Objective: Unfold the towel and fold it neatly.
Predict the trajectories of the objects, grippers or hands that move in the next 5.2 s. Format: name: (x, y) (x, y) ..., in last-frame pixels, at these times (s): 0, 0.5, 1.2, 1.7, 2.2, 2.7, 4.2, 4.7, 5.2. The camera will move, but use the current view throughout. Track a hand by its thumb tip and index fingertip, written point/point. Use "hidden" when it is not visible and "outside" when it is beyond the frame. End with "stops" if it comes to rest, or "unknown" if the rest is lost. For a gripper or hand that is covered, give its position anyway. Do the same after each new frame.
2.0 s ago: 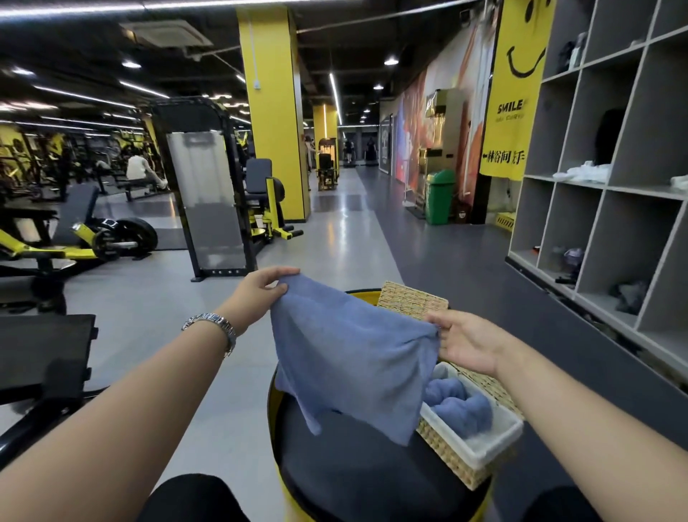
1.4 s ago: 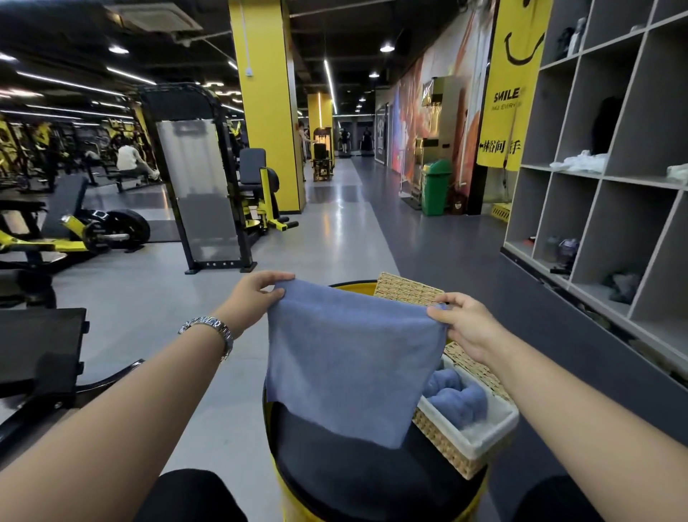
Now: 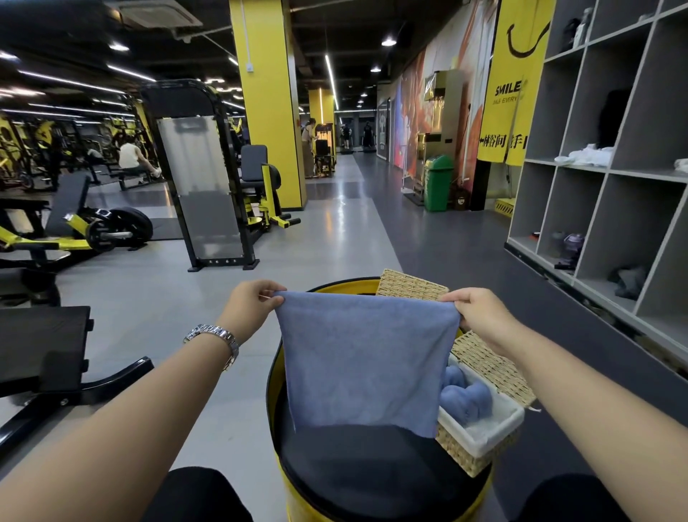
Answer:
blue towel: (365, 361) (366, 362) (371, 441) (350, 405) (352, 430) (353, 440) (383, 438) (380, 452) (381, 428)
left hand: (279, 297)/(284, 291) (268, 303)/(269, 306) (268, 373)/(273, 378) (289, 366)/(290, 369) (287, 447)/(286, 449) (297, 455)/(294, 464) (370, 479)/(374, 484) (355, 451)/(346, 428) (349, 441)/(361, 431)
right hand: (454, 307)/(439, 304) (450, 311)/(449, 315) (455, 372)/(453, 370) (404, 358)/(402, 360) (428, 444)/(418, 440) (425, 468)/(414, 470) (397, 434)/(396, 439) (392, 448)/(396, 418) (408, 425)/(395, 415)

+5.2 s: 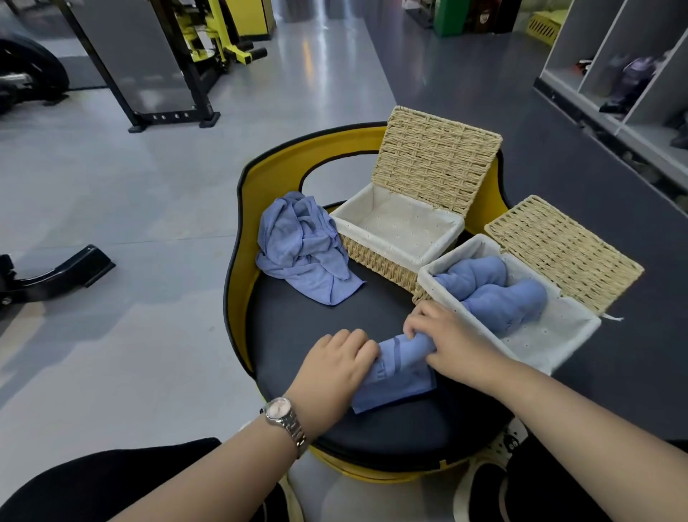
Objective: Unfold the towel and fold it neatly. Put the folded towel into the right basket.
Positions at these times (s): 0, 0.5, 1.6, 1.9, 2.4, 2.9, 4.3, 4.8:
blue towel: (396, 366) (398, 383) (550, 328) (543, 333) stops
blue towel: (301, 239) (301, 239) (301, 239) (301, 239) (301, 239) (301, 239) (376, 302) (404, 317)
left hand: (347, 374)/(363, 361) (381, 401)/(374, 354) (520, 337)/(519, 313) (523, 340)/(512, 324) (512, 332)/(507, 325) (391, 312)/(393, 311) (399, 290)/(384, 305) (389, 301)/(365, 307)
right hand: (431, 349)/(414, 341) (419, 380)/(401, 346) (567, 326)/(558, 315) (560, 314)/(545, 312) (549, 316)/(536, 314) (435, 282)/(443, 293) (434, 234)/(413, 225) (544, 244)/(500, 247)

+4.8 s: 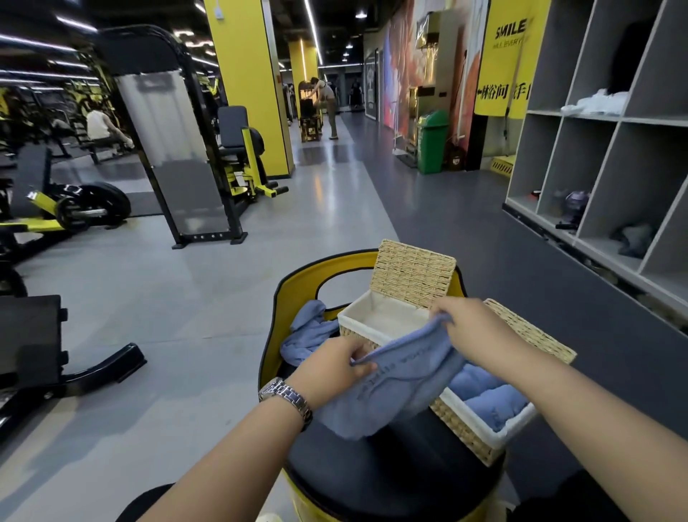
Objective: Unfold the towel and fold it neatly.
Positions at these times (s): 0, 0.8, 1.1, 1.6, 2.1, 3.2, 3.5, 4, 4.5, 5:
blue towel: (389, 379) (366, 415) (361, 421) (360, 362) (380, 380) (371, 355) (368, 351) (372, 372) (380, 404) (365, 454)
left hand: (376, 363)/(361, 366) (322, 393)/(311, 380) (341, 473)/(327, 477) (291, 340)/(295, 349) (303, 309)/(320, 313) (280, 301)/(282, 292) (277, 299)/(282, 295) (277, 328)/(280, 330) (262, 364)/(263, 371) (274, 375)/(273, 380)
right hand: (454, 326)/(432, 328) (402, 380)/(401, 376) (406, 460)/(419, 455) (418, 337)/(425, 350) (439, 295)/(422, 266) (457, 292)/(450, 280) (462, 298)/(456, 280) (473, 300)/(466, 300) (496, 342)/(489, 342) (438, 351)/(435, 352)

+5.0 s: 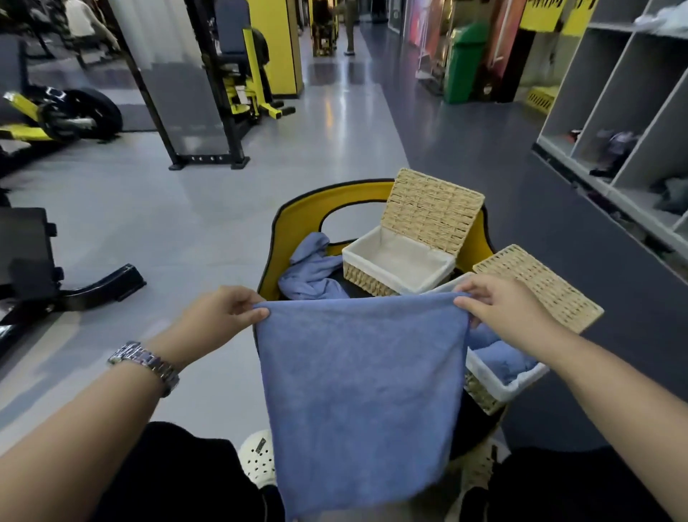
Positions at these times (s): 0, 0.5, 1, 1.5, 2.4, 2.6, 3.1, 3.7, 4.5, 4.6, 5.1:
blue towel: (363, 398) (350, 349) (354, 376) (352, 375) (379, 370) (373, 372) (392, 370) (383, 383) (373, 366) (373, 368) (378, 388)
left hand: (267, 310)/(266, 316) (277, 312)/(280, 312) (282, 406)/(294, 404) (287, 390)/(282, 390) (381, 367)/(385, 357) (338, 394)/(319, 357) (388, 350)/(395, 358) (347, 390)/(360, 394) (342, 363)/(344, 353) (340, 367)/(346, 357) (359, 403)/(356, 390)
right hand: (458, 298)/(454, 300) (423, 299)/(418, 299) (436, 407)/(427, 412) (387, 400)/(365, 394) (391, 365)/(392, 350) (380, 379)/(376, 357) (417, 360)/(430, 365) (410, 365)/(408, 362) (402, 366)/(401, 352) (406, 365)/(404, 353) (411, 387)/(401, 399)

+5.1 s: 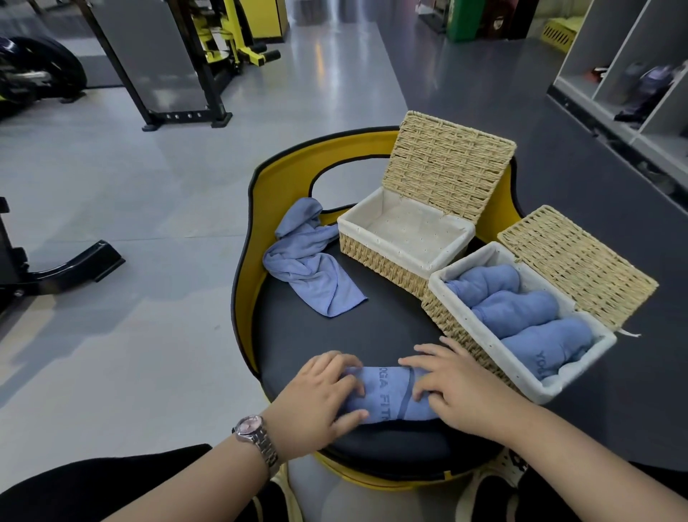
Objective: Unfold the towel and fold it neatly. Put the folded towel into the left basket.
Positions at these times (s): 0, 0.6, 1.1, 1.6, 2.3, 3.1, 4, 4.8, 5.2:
blue towel: (387, 394) (388, 414) (410, 250) (389, 217) (384, 227) stops
blue towel: (308, 259) (308, 259) (308, 259) (308, 259) (308, 259) (312, 263) (359, 311) (333, 334) (364, 325)
left hand: (365, 413)/(360, 395) (363, 440)/(360, 396) (392, 274)/(391, 252) (373, 227)/(371, 217) (366, 225)/(364, 222) (248, 322)/(257, 309) (394, 349)/(401, 334) (362, 340)/(342, 343) (347, 304)/(350, 293)
right hand: (427, 390)/(415, 403) (422, 422)/(399, 389) (444, 251)/(427, 240) (402, 208)/(394, 206) (395, 215)/(390, 219) (345, 305)/(348, 300) (396, 366)/(387, 322) (376, 353)/(392, 365) (439, 297)/(422, 291)

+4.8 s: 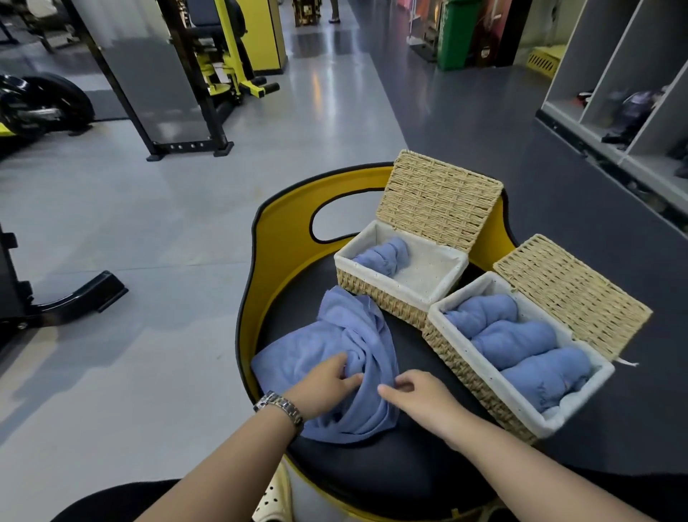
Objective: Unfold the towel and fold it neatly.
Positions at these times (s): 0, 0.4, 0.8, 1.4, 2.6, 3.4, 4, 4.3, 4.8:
blue towel: (335, 364) (366, 356) (375, 320) (366, 268) (368, 251) (364, 290) (416, 449) (389, 457) (361, 384)
left hand: (364, 373)/(344, 378) (349, 340)/(351, 329) (281, 222)/(289, 237) (142, 126)/(168, 99) (142, 173)/(135, 152) (138, 222)/(160, 233) (118, 447)/(125, 454) (223, 378)/(224, 392) (264, 324)/(269, 324)
right hand: (379, 387)/(394, 399) (437, 331)/(421, 325) (484, 267)/(470, 235) (629, 158)/(595, 123) (608, 162)/(589, 99) (600, 201)/(606, 208) outside (518, 353)/(523, 353) (440, 308)/(439, 307)

